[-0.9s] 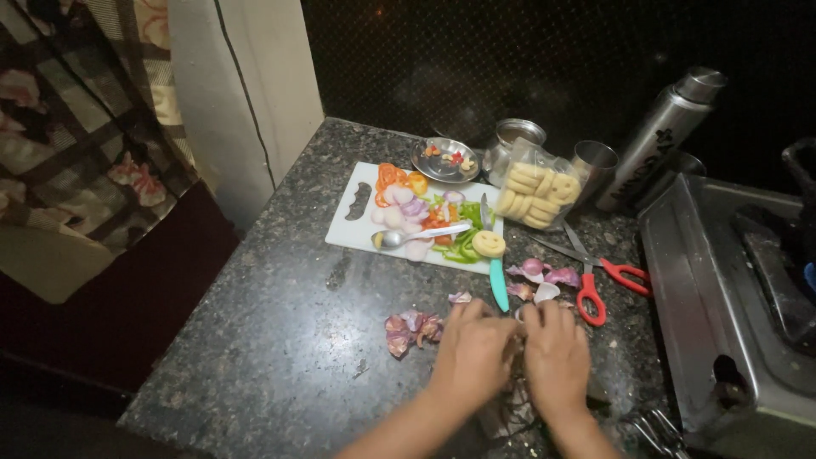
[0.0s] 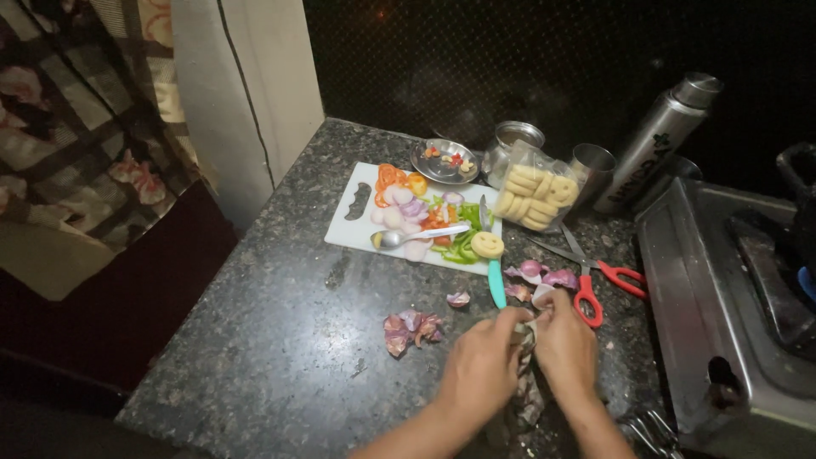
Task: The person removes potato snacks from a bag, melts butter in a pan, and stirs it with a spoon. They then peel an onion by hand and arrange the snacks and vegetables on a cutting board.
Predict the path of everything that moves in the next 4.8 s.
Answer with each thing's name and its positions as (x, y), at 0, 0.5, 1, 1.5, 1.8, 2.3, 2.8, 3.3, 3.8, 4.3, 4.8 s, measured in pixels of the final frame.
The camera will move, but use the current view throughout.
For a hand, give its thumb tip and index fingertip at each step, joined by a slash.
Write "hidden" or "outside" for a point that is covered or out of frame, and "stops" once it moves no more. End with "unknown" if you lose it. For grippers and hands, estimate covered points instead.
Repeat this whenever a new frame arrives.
patterned grey-green cloth: (527, 380) (512, 379) (515, 395) (517, 388) (518, 390) (523, 400) stops
left hand: (517, 345)/(521, 319) (496, 325)/(488, 298) (513, 325)/(513, 302) (503, 327)/(501, 317) (495, 321)/(503, 315) (506, 321)/(506, 307) (499, 321)/(504, 304) (510, 318)/(511, 310) (518, 315)/(509, 311) (507, 317)/(511, 303) (576, 337)/(546, 254)
right hand: (545, 310)/(550, 298) (529, 337)/(531, 329) (531, 327)/(529, 317) (523, 329)/(521, 314) (522, 330)/(526, 323) (524, 325)/(521, 310) (532, 316)/(524, 305) (531, 319)/(532, 303) (538, 305)/(528, 296) (529, 312)/(524, 299) (612, 265)/(501, 260)

